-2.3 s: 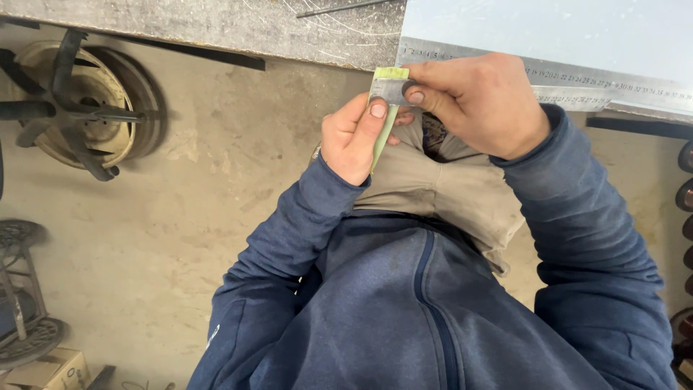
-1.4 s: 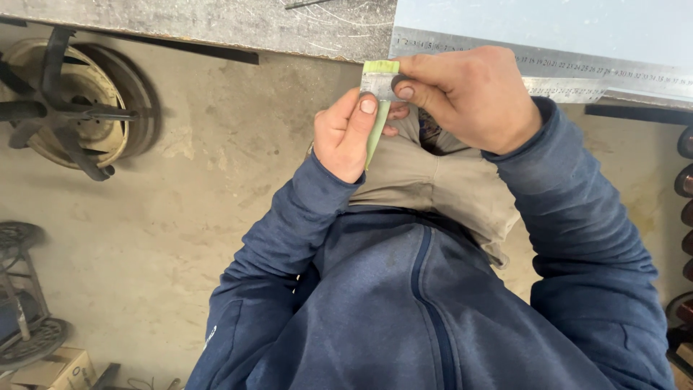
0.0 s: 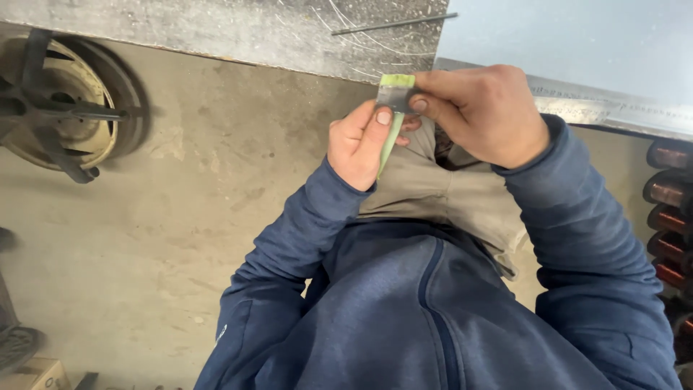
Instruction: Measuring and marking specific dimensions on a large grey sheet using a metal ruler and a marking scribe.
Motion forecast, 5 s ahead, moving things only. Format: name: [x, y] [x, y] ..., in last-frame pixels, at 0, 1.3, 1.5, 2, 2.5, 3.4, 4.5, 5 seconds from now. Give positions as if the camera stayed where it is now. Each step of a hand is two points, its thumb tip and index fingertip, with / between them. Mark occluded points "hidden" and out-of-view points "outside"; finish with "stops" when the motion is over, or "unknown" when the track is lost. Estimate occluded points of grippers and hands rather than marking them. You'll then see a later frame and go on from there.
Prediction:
green folded plastic strip: [391, 128] outside outside outside outside outside hidden hidden
short steel ruler: [541, 106] outside outside outside stops
thin metal scribe: [394, 24] [394, 24] [394, 24] outside [533, 32] [665, 96] [597, 120] [544, 135]
left hand: [383, 111]/[406, 103] outside outside [404, 1]/outside [476, 54]/[495, 32] [515, 67]/[525, 63] [517, 72]/[551, 60] [518, 72]/[535, 60]
right hand: [415, 105]/[411, 87] [393, 8]/outside outside [461, 6]/outside unknown

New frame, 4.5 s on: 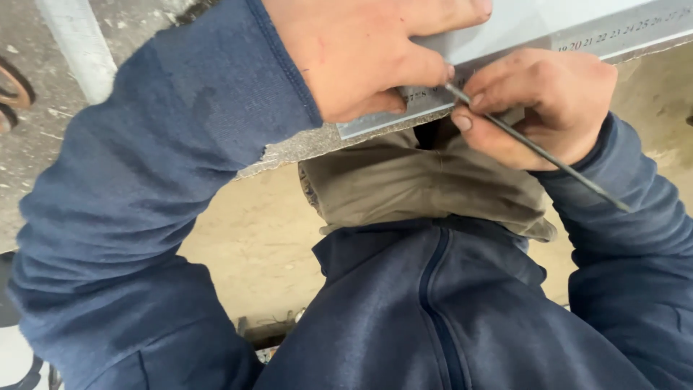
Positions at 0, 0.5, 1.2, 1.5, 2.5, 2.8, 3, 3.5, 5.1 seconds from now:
thin metal scribe: [536, 147] [464, 174] [465, 175] [465, 174] [464, 178] [468, 181] [476, 181] [470, 181] hidden
left hand: [403, 103]/[443, 68] [404, 102]/[422, 72] [408, 81]/[410, 72] [409, 78]/[409, 71] [415, 108]/[422, 73] [415, 112]/[426, 73] [411, 104]/[424, 75] [411, 102]/[426, 78] [429, 94]/[516, 11]
right hand: [456, 114]/[481, 101] [411, 123]/[442, 139] [413, 122]/[443, 140] [412, 123]/[441, 140] [416, 126]/[445, 142] stops

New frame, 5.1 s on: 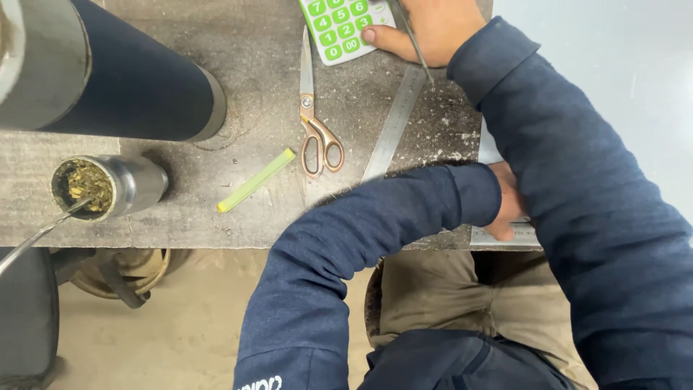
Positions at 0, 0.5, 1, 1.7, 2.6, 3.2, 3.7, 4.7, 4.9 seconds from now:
thin metal scribe: hidden hidden [582, 82] [564, 161] [561, 150] [569, 174] [611, 221] [552, 190] [554, 189]
white and green calculator: hidden outside [536, 80] [549, 74] stops
left hand: [504, 234]/[546, 210] [546, 202]/[557, 209] [469, 222]/[495, 213] [462, 212]/[490, 199] [460, 212]/[489, 200] [459, 213]/[487, 201] [457, 219]/[487, 205] [472, 211]/[497, 204] [470, 211]/[497, 204]

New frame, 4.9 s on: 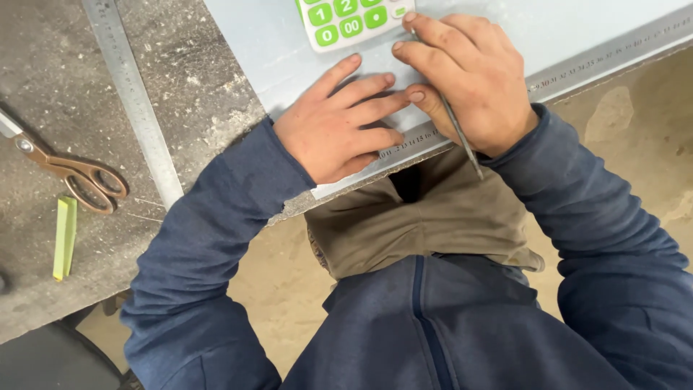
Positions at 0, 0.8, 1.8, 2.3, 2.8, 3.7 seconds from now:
thin metal scribe: [449, 108] [461, 203] [443, 201] stops
left hand: [367, 159]/[394, 139] [375, 152]/[395, 131] [370, 142]/[386, 132] stops
right hand: [414, 91]/[404, 48] [406, 173]/[428, 176] [401, 167]/[424, 177] [401, 167]/[422, 177] stops

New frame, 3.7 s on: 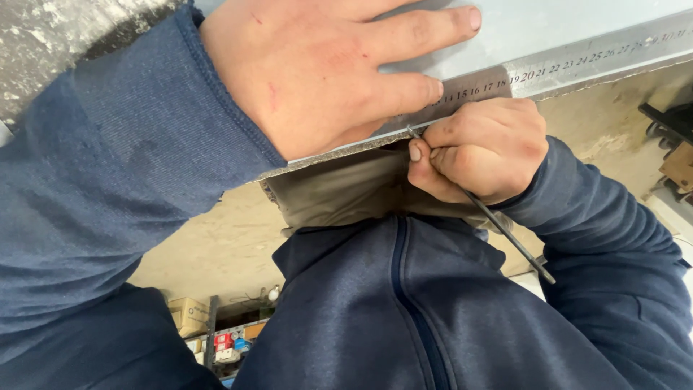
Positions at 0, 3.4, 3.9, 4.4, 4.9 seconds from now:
thin metal scribe: [481, 206] outside [584, 31] outside [590, 115]
left hand: [375, 105]/[398, 85] [379, 107]/[431, 83] [393, 116]/[439, 81] [398, 98]/[434, 72] [395, 95]/[446, 55]
right hand: [411, 141]/[442, 160] [674, 26]/outside [521, 1]/outside [663, 126]/[505, 86] [494, 104]/[508, 81]

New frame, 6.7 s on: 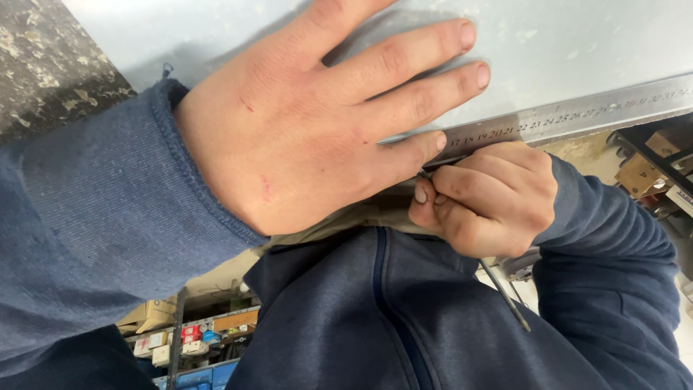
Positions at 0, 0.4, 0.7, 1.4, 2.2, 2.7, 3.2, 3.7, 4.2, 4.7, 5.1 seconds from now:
thin metal scribe: [481, 261] [484, 261] [481, 268] [496, 280] [550, 263] [535, 256] [572, 200] [586, 204] [560, 239] [487, 245] [483, 246]
left hand: [359, 145]/[381, 117] [357, 148]/[384, 122] [356, 153]/[390, 130] [371, 149]/[415, 124] [368, 181]/[434, 139] [339, 174]/[400, 153] [329, 158]/[389, 128] [339, 181]/[380, 155] [369, 201]/[388, 190] [341, 179]/[410, 149] [348, 178]/[402, 151]
right hand: [411, 175]/[451, 198] [419, 180]/[462, 201] [416, 189]/[457, 209] [413, 199]/[443, 216] [442, 201]/[484, 217] [435, 167]/[477, 163] [510, 116]/[529, 97] [533, 128]/[545, 113] [483, 177]/[511, 166] [428, 166]/[467, 195] [432, 161]/[467, 197]

